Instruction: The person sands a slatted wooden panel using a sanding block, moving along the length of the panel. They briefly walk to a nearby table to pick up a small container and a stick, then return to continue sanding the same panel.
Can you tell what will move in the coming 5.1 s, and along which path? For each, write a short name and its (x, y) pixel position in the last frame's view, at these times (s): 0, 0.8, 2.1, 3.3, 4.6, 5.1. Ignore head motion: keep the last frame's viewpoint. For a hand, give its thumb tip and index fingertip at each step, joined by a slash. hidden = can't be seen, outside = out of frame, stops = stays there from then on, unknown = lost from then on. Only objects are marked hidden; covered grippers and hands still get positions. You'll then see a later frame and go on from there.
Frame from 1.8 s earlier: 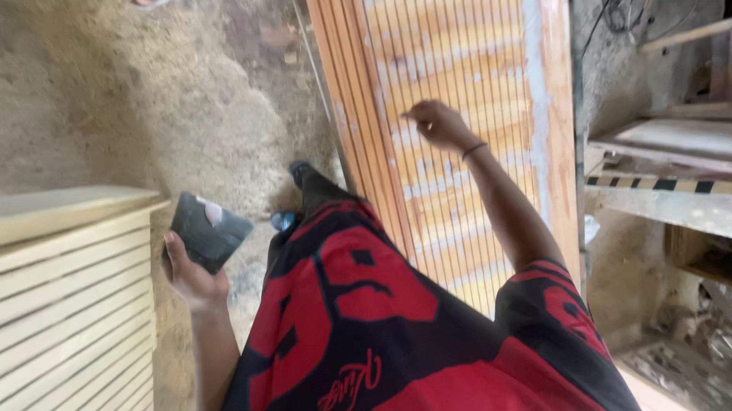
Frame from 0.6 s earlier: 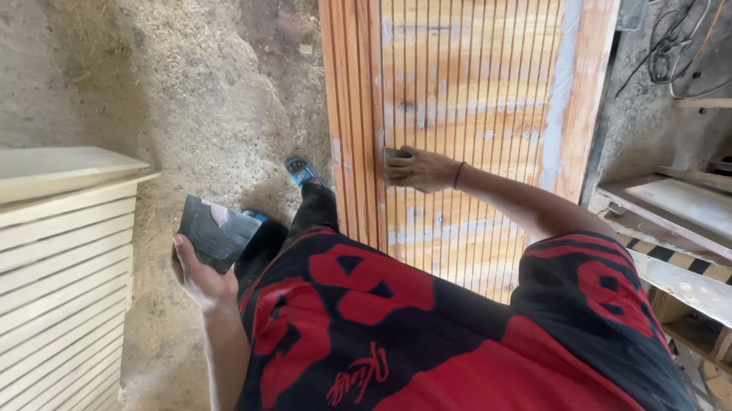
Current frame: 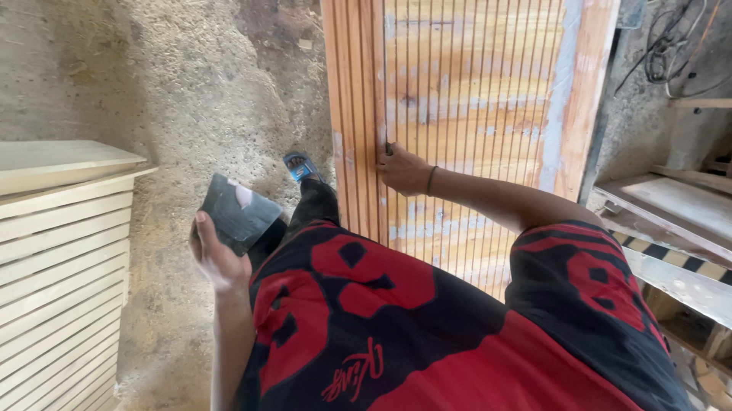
large dark metal putty scraper plate: (240, 213) (303, 177) (246, 199) (241, 196) (244, 191) (279, 178)
small dark metal putty scraper: (389, 154) (363, 178) (403, 161) (403, 147) (402, 140) (403, 173)
left hand: (196, 215)/(216, 200) (269, 175)/(280, 199) (199, 209)/(229, 194) (195, 205)/(226, 192) (201, 196)/(232, 190) (235, 180)/(262, 182)
right hand: (395, 180)/(398, 175) (372, 203)/(347, 185) (412, 180)/(391, 177) (411, 166)/(403, 164) (403, 152)/(407, 153) (396, 183)/(386, 174)

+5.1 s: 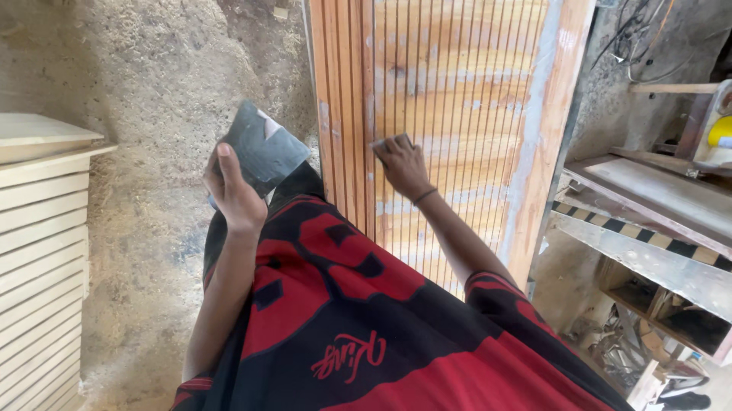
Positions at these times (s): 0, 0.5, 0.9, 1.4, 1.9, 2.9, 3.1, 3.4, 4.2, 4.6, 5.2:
large dark metal putty scraper plate: (265, 147) (295, 147) (272, 153) (257, 153) (246, 164) (247, 165) (252, 162) (247, 165) (280, 153) (289, 162) (284, 168)
small dark metal putty scraper: (389, 148) (365, 147) (343, 159) (372, 136) (385, 120) (384, 124) (381, 123) (382, 115) (380, 166) (336, 166) (329, 156)
left hand: (218, 148)/(247, 152) (254, 148)/(269, 132) (268, 173)/(227, 146) (206, 145)/(232, 170) (200, 163)/(227, 154) (201, 165)/(228, 154) (207, 164)/(235, 155) (200, 166)/(225, 156) (232, 150)/(255, 139) (283, 167)/(244, 138) (259, 155)/(277, 132)
right hand: (382, 158)/(371, 150) (381, 163)/(363, 144) (354, 174)/(325, 162) (369, 155)/(351, 153) (397, 145)/(375, 143) (395, 144)/(372, 146) (390, 145)/(375, 144) (390, 135)/(394, 140) (381, 173)/(363, 160) (354, 182)/(327, 163) (328, 183)/(302, 167)

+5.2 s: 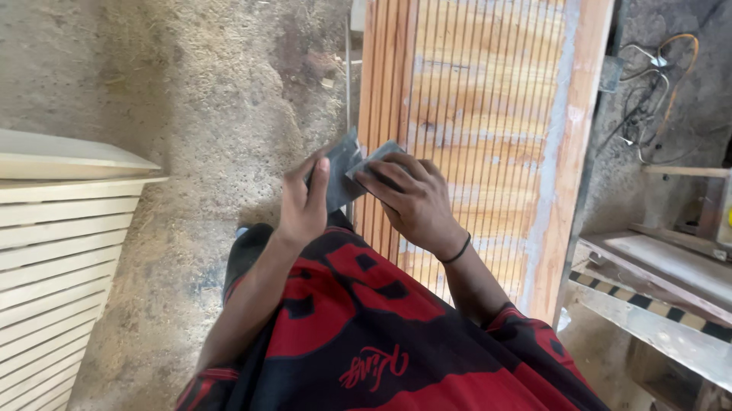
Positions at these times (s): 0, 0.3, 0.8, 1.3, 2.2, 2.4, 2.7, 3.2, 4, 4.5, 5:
large dark metal putty scraper plate: (340, 174) (364, 140) (310, 162) (296, 176) (290, 188) (296, 189) (300, 190) (308, 186) (315, 191) (329, 195) (297, 266)
small dark metal putty scraper: (379, 167) (397, 167) (422, 153) (414, 156) (413, 137) (416, 142) (414, 144) (407, 137) (412, 170) (403, 198) (317, 320)
left hand: (324, 159)/(338, 145) (345, 120)/(357, 138) (285, 148)/(300, 159) (266, 166)/(278, 166) (259, 179)/(273, 174) (266, 180)/(283, 176) (270, 179)/(285, 178) (278, 173)/(297, 176) (286, 181)/(298, 182) (296, 175)/(325, 170) (260, 260)/(277, 245)
right hand: (375, 190)/(356, 173) (399, 189)/(382, 178) (425, 177)/(407, 171) (420, 179)/(404, 175) (427, 157)/(422, 164) (423, 165)/(405, 163) (425, 169)/(403, 167) (412, 155)/(408, 153) (407, 178)/(401, 171) (415, 212)/(407, 190) (328, 333)/(306, 324)

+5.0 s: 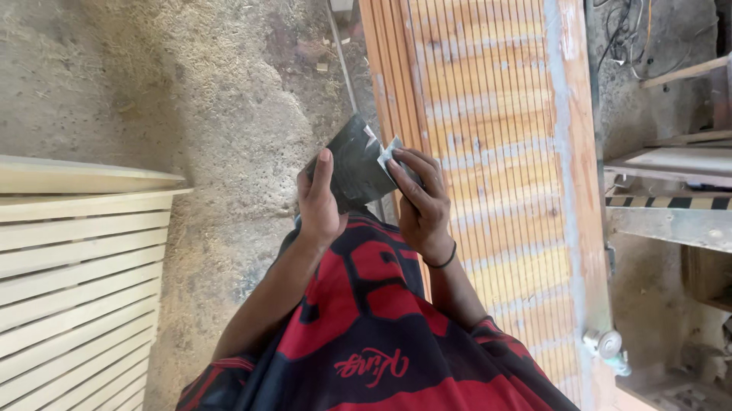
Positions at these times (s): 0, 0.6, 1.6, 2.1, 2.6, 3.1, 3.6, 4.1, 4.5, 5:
large dark metal putty scraper plate: (355, 163) (327, 265) (293, 211) (324, 244) (320, 254) (376, 199) (364, 159) (340, 180) (329, 199) (332, 196)
small dark metal putty scraper: (396, 163) (375, 233) (368, 268) (369, 271) (394, 240) (436, 205) (492, 150) (449, 161) (437, 162) (428, 161)
left hand: (321, 156)/(331, 153) (318, 245)/(334, 219) (254, 206)/(268, 196) (301, 232)/(323, 224) (285, 235)/(308, 231) (363, 190)/(375, 172) (337, 144)/(347, 141) (312, 176)/(325, 170) (304, 194)/(309, 187) (308, 191)/(316, 186)
right hand: (407, 182)/(388, 161) (376, 258)/(354, 240) (384, 270)/(369, 253) (387, 293)/(369, 289) (401, 261)/(388, 242) (426, 230)/(412, 208) (493, 157)/(482, 144) (453, 187)/(437, 178) (450, 184)/(435, 179) (440, 185)/(440, 178)

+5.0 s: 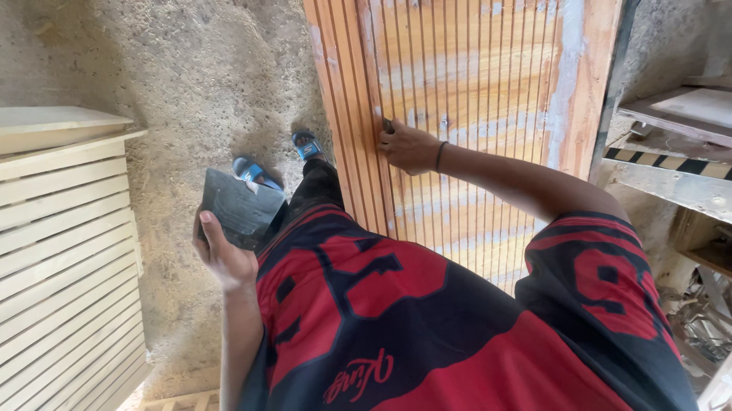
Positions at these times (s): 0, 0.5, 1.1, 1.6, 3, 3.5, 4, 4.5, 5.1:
large dark metal putty scraper plate: (240, 210) (248, 200) (267, 197) (308, 176) (210, 211) (224, 207) (219, 211) (230, 203) (233, 196)
small dark metal putty scraper: (388, 130) (404, 134) (403, 138) (349, 163) (392, 67) (389, 64) (388, 60) (390, 76) (382, 70)
left hand: (202, 213)/(222, 195) (240, 215)/(215, 199) (225, 198)/(248, 181) (276, 174)/(297, 172) (173, 214)/(177, 205) (189, 205)/(199, 198) (184, 212)/(193, 201) (195, 205)/(201, 204) (195, 200)/(200, 197)
right hand: (399, 161)/(400, 152) (417, 154)/(389, 155) (413, 162)/(387, 156) (379, 184)/(348, 175) (407, 97)/(381, 93) (404, 90)/(384, 91) (404, 80)/(400, 88) (409, 107)/(379, 105) (391, 103)/(391, 99)

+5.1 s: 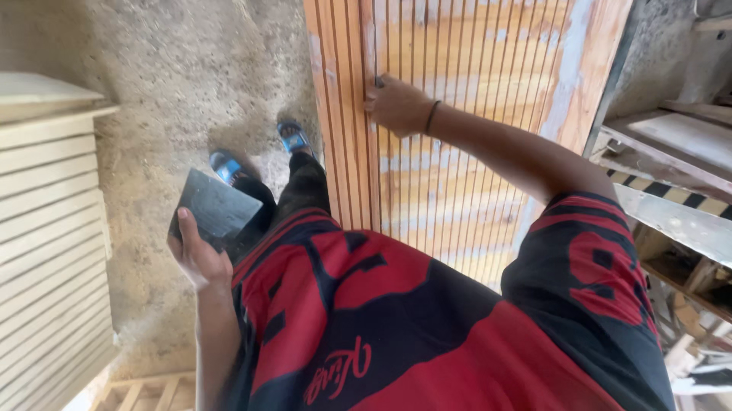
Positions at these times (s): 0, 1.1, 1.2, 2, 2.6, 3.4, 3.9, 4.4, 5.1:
large dark metal putty scraper plate: (217, 210) (225, 211) (224, 212) (224, 222) (227, 206) (294, 181) (163, 270) (119, 309) (242, 375)
small dark metal putty scraper: (379, 88) (390, 87) (392, 87) (396, 88) (397, 79) (350, 235) (184, 380) (199, 373) outside
left hand: (178, 216)/(181, 209) (190, 213)/(192, 210) (189, 215)/(191, 213) (186, 229)/(193, 221) (192, 217)/(200, 205) (256, 173)/(276, 151) (125, 260)/(172, 240) (78, 295)/(131, 277) (251, 370)/(262, 360)
right hand: (385, 122)/(386, 117) (405, 114)/(377, 114) (411, 111)/(381, 114) (414, 113)/(386, 116) (411, 106)/(382, 113) (374, 244)/(363, 245) (200, 368)/(159, 388) (202, 369)/(189, 361) outside

